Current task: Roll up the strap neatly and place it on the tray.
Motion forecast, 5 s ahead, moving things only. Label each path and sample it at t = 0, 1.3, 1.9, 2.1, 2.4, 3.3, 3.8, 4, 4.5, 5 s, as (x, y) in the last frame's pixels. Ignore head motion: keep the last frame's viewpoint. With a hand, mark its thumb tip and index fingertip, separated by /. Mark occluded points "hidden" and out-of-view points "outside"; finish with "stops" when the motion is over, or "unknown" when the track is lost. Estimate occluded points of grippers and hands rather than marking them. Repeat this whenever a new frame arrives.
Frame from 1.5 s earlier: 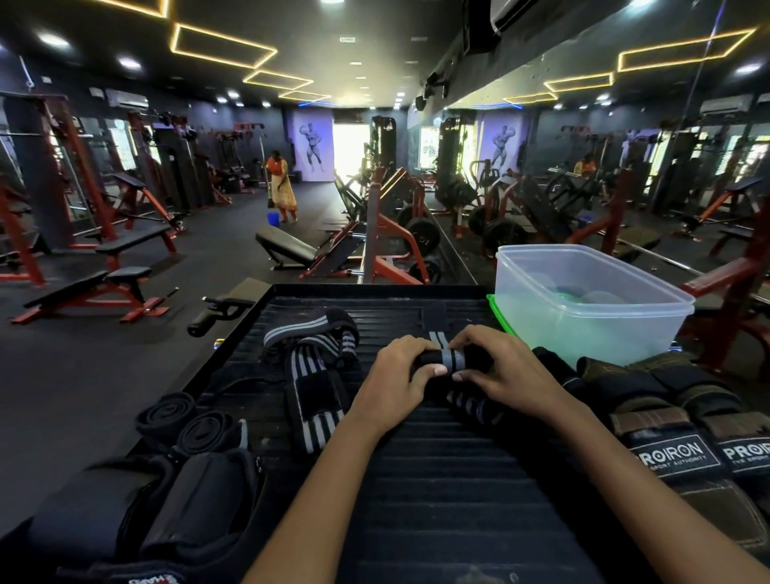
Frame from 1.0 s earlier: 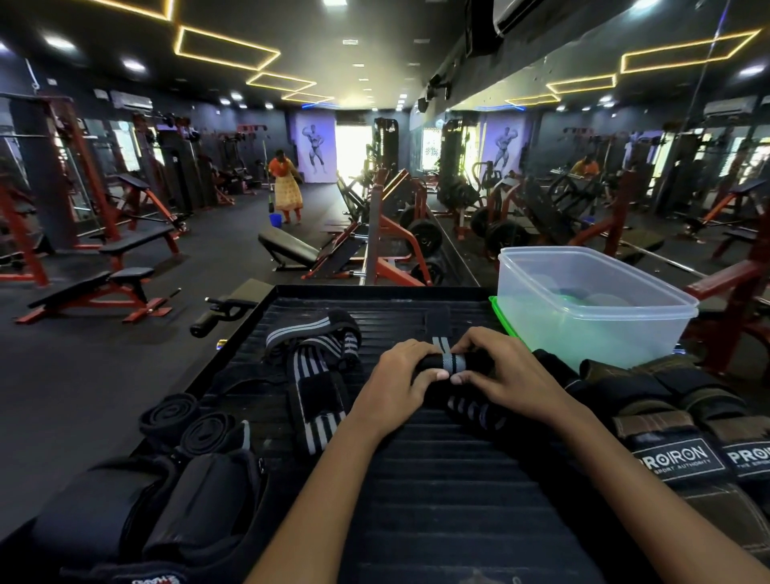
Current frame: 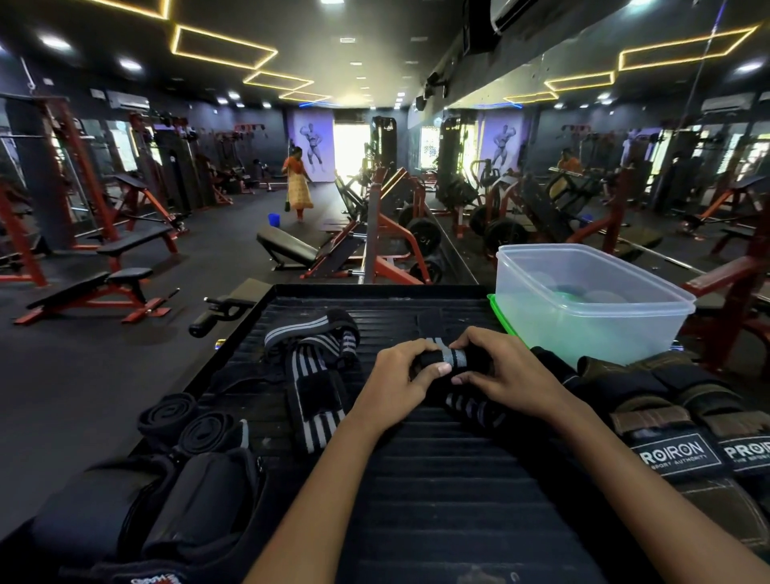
black wrist wrap with two grey stripes: (449, 356) (452, 358) (426, 346) (423, 348) (422, 350) (440, 343) (445, 351) (441, 340) (437, 343) (447, 346)
left hand: (446, 363)/(446, 349) (440, 365)/(444, 341) (418, 340)/(411, 333) (418, 340)/(409, 338) (415, 338)/(407, 339) (430, 346)/(430, 321) (437, 356)/(436, 332) (432, 345)/(428, 325) (427, 347)/(424, 326) (445, 360)/(445, 332)
right hand: (452, 379)/(456, 354) (449, 378)/(453, 348) (452, 367)/(463, 325) (451, 367)/(451, 339) (446, 382)/(448, 377) (447, 348)/(452, 315) (447, 368)/(445, 318) (443, 344)/(461, 314) (448, 345)/(459, 340) (453, 355)/(451, 330)

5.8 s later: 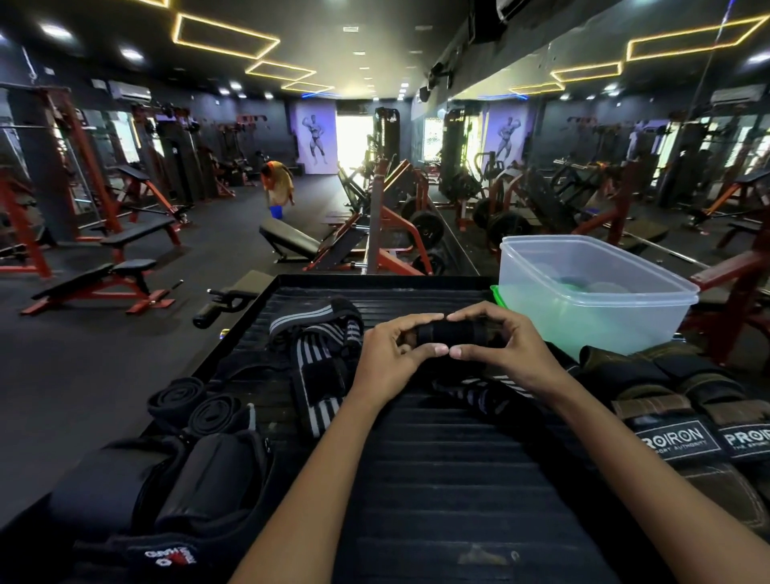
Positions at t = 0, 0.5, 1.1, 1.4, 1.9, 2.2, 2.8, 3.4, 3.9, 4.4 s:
right hand: (452, 355)/(451, 322) (458, 357)/(455, 321) (463, 345)/(461, 314) (461, 348)/(456, 313) (459, 353)/(454, 313) (462, 346)/(457, 311) stops

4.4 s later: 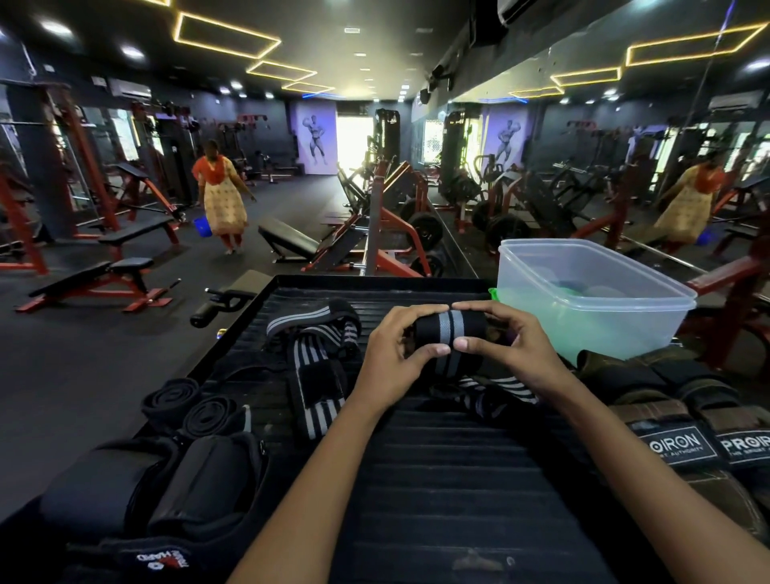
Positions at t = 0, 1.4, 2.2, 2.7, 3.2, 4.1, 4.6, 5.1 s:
black wrist wrap with two grey stripes: (450, 331) (445, 330) (443, 334) (445, 337) (433, 338) (438, 343) (438, 341) (433, 339)
left hand: (449, 345)/(446, 307) (447, 347)/(435, 313) (441, 343)/(435, 323) (445, 334)/(440, 317) (433, 319)/(427, 314) (424, 316)/(429, 335) (419, 316)/(428, 336) (418, 315)/(424, 341)
right hand: (459, 347)/(456, 309) (452, 356)/(455, 309) (448, 369)/(446, 309) (455, 349)/(450, 322) (446, 354)/(453, 318) (438, 350)/(448, 317) (440, 351)/(441, 312) (442, 351)/(445, 317)

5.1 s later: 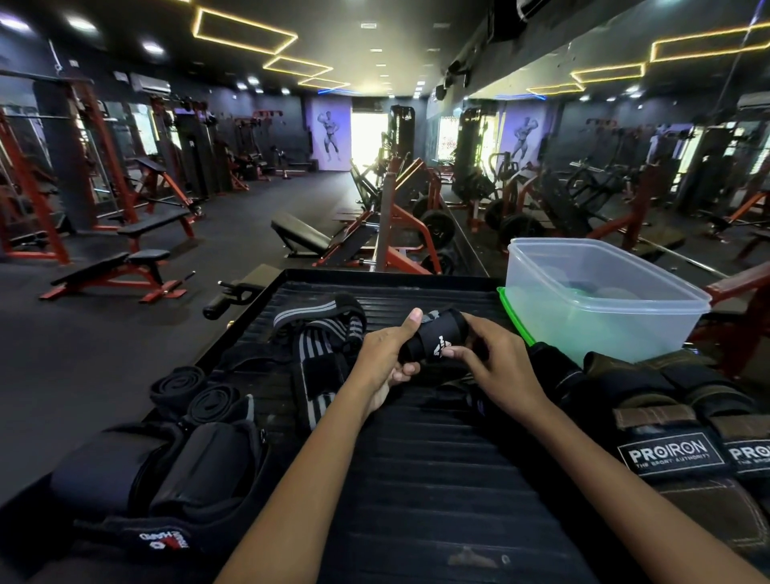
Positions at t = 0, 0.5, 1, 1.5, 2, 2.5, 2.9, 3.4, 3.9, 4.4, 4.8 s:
black wrist wrap with two grey stripes: (436, 336) (440, 334) (439, 339) (443, 346) (446, 353) (446, 349) (415, 326) (276, 341) (252, 360) (213, 355) (196, 360)
left hand: (422, 311)/(427, 337) (435, 314)/(441, 325) (446, 345)/(440, 328) (451, 350)/(437, 312) (430, 329)/(432, 317) (424, 336)/(420, 321) (358, 263)/(354, 254) (205, 359)/(205, 359) (193, 355)/(200, 369) (165, 351)/(187, 350) (165, 334)/(199, 359)
right hand: (444, 348)/(449, 314) (445, 340)/(444, 313) (444, 360)/(446, 327) (440, 373)/(450, 344) (436, 365)/(443, 342) (437, 362)/(445, 341) (404, 343)/(415, 323) (264, 368)/(284, 333) (241, 387)/(267, 354) (211, 383)/(231, 353) (218, 391)/(217, 358)

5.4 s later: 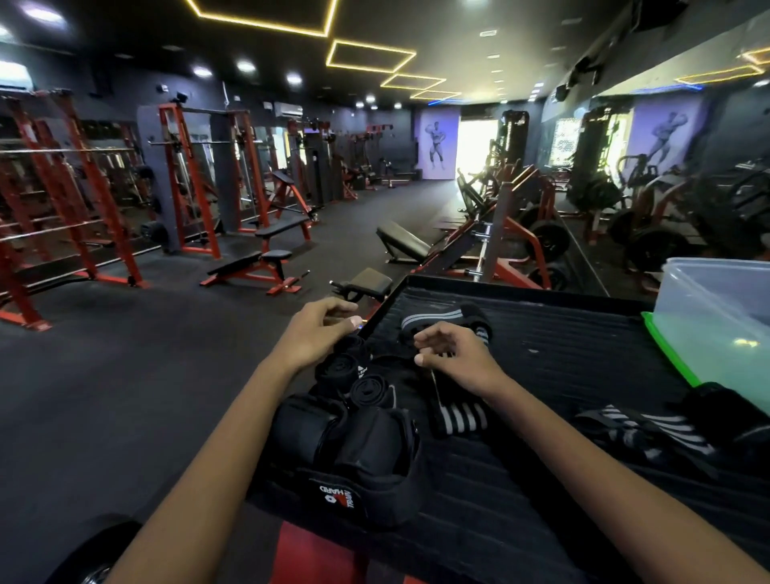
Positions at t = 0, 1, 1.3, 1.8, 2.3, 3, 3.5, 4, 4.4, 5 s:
black wrist wrap with two grey stripes: (437, 318) (437, 318) (437, 318) (437, 318) (457, 327) (526, 337) stops
black wrap with four grey stripes: (456, 395) (456, 395) (456, 395) (461, 374) (507, 380) (573, 409) (493, 381) (497, 387) (495, 389) (562, 417)
black wrap with four grey stripes: (640, 435) (640, 435) (629, 419) (614, 420) (603, 411) (621, 413) (625, 414) (583, 416) (626, 405) (650, 375)
left hand: (363, 318)/(364, 310) (593, 392)/(588, 372) (585, 400)/(579, 381) (495, 387)/(459, 352) (542, 374)/(523, 376) (598, 426)/(568, 382) (510, 394)/(480, 353) (513, 384)/(492, 338) (518, 389)/(481, 350) (589, 409)/(562, 362)
right hand: (419, 363)/(420, 344) (620, 383)/(622, 377) (594, 429)/(601, 401) (604, 433)/(594, 406) (600, 422)/(589, 399) (598, 425)/(577, 377) (639, 426)/(617, 396) (609, 412)/(567, 375) (673, 411)/(626, 356) (630, 411)/(610, 372)

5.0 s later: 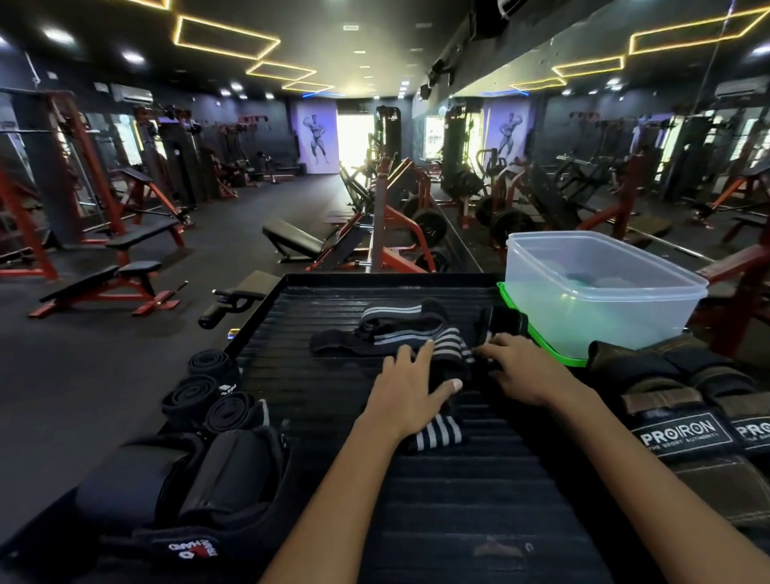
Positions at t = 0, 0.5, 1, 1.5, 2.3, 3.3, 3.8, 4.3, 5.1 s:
black wrist wrap with two grey stripes: (396, 321) (396, 321) (396, 321) (396, 321) (378, 327) (445, 329) (444, 330) (449, 336) (432, 348)
black wrap with four grey stripes: (433, 391) (446, 393) (475, 339) (476, 334) (498, 326) stops
black wrap with four grey stripes: (499, 337) (523, 339) stops
left hand: (456, 378)/(432, 338) (440, 364)/(436, 336) (419, 355)/(399, 326) (419, 380)/(396, 362) (419, 379)/(395, 361) (423, 332)/(412, 309) (456, 371)/(449, 351) (473, 405)/(486, 377) (438, 383)/(428, 368)
right hand: (490, 371)/(473, 339) (436, 425)/(430, 332) (485, 345)/(471, 305) (479, 341)/(492, 290) (402, 320)/(421, 295) (462, 388)/(457, 345) (470, 347)/(470, 309) (460, 359)/(454, 337) (442, 382)/(439, 376)

